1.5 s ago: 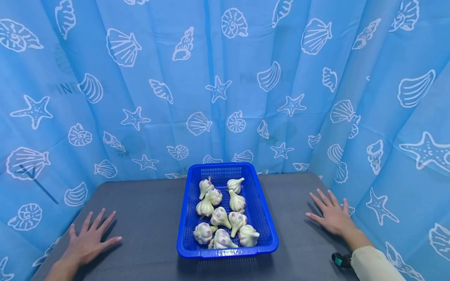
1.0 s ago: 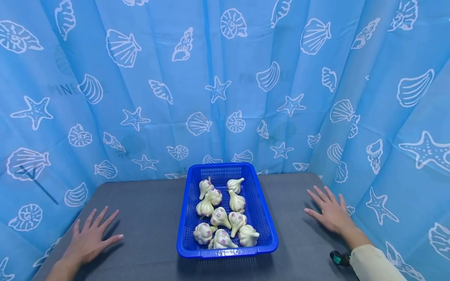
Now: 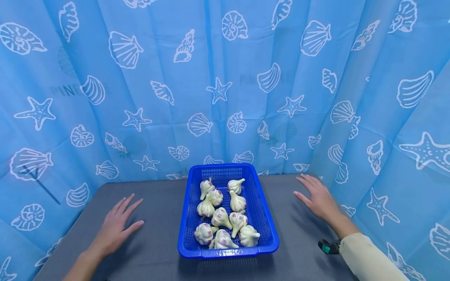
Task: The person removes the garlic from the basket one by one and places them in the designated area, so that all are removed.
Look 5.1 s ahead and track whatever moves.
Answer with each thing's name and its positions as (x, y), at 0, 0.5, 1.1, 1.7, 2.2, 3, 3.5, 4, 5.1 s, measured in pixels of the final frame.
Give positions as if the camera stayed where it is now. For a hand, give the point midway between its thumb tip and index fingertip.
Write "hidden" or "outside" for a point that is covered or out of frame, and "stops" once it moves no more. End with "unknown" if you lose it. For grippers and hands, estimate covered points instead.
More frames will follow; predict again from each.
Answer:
left hand: (148, 210) (158, 206) (178, 209) (189, 211) (191, 213) stops
right hand: (300, 186) (291, 177) (280, 173) (264, 166) (251, 161) (232, 168) (223, 175) (219, 185) (216, 199)

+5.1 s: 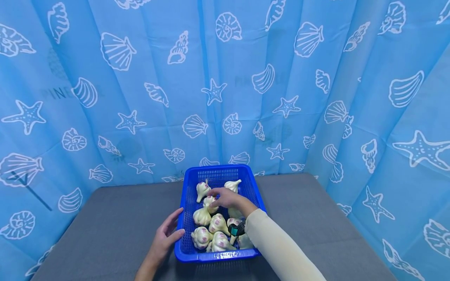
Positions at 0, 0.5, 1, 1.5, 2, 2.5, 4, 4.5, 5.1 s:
white and purple garlic bulb: (210, 204) (211, 205) (212, 198) (215, 193) (224, 188) (237, 181) (272, 181) (273, 187) (269, 184)
right hand: (213, 201) (215, 203) (214, 196) (218, 190) (227, 185) (242, 177) (279, 176) (279, 184) (278, 185)

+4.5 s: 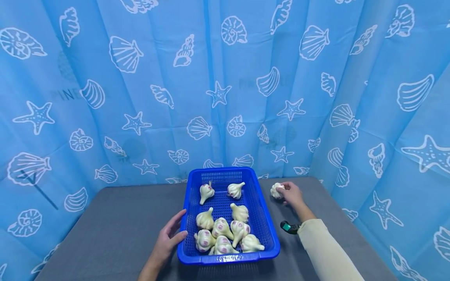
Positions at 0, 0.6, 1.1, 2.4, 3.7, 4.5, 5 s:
right hand: (283, 187) (282, 188) (282, 187) (272, 167) (238, 167) (221, 177) (212, 183)

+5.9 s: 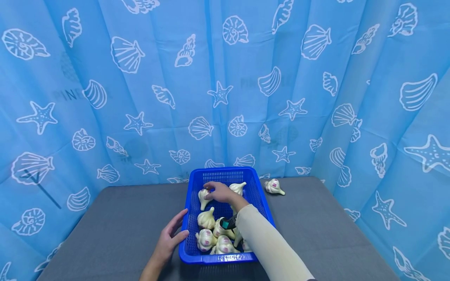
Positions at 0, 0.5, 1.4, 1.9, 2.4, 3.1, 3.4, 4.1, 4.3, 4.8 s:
white and purple garlic bulb: (204, 197) (204, 201) (211, 199) (216, 193) (224, 186) (242, 177) (252, 174) (275, 175) (279, 175) (292, 181)
right hand: (208, 193) (208, 198) (214, 196) (219, 189) (228, 182) (248, 172) (258, 170) (282, 172) (287, 173) (300, 178)

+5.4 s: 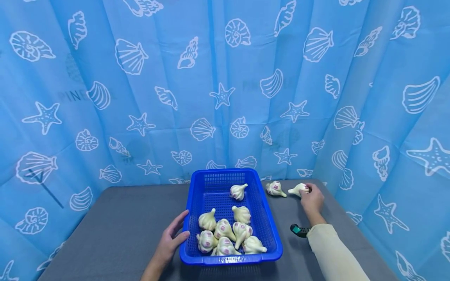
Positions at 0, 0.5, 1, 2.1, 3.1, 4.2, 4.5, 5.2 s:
right hand: (309, 188) (303, 188) (302, 189) (298, 187) (259, 178) (227, 184) (220, 189) (209, 205)

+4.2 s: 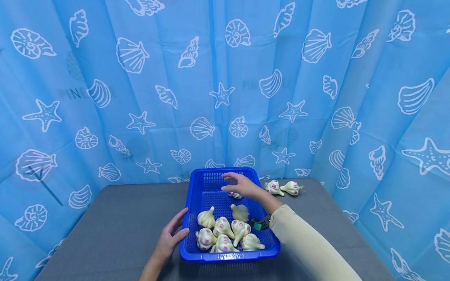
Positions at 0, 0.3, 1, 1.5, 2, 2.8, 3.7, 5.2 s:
white and purple garlic bulb: (206, 219) (206, 219) (206, 219) (206, 219) (206, 219) (211, 209) (229, 196) (273, 190)
right hand: (226, 182) (219, 188) (208, 203) (205, 214) (206, 218) (212, 207) (231, 194) (278, 188)

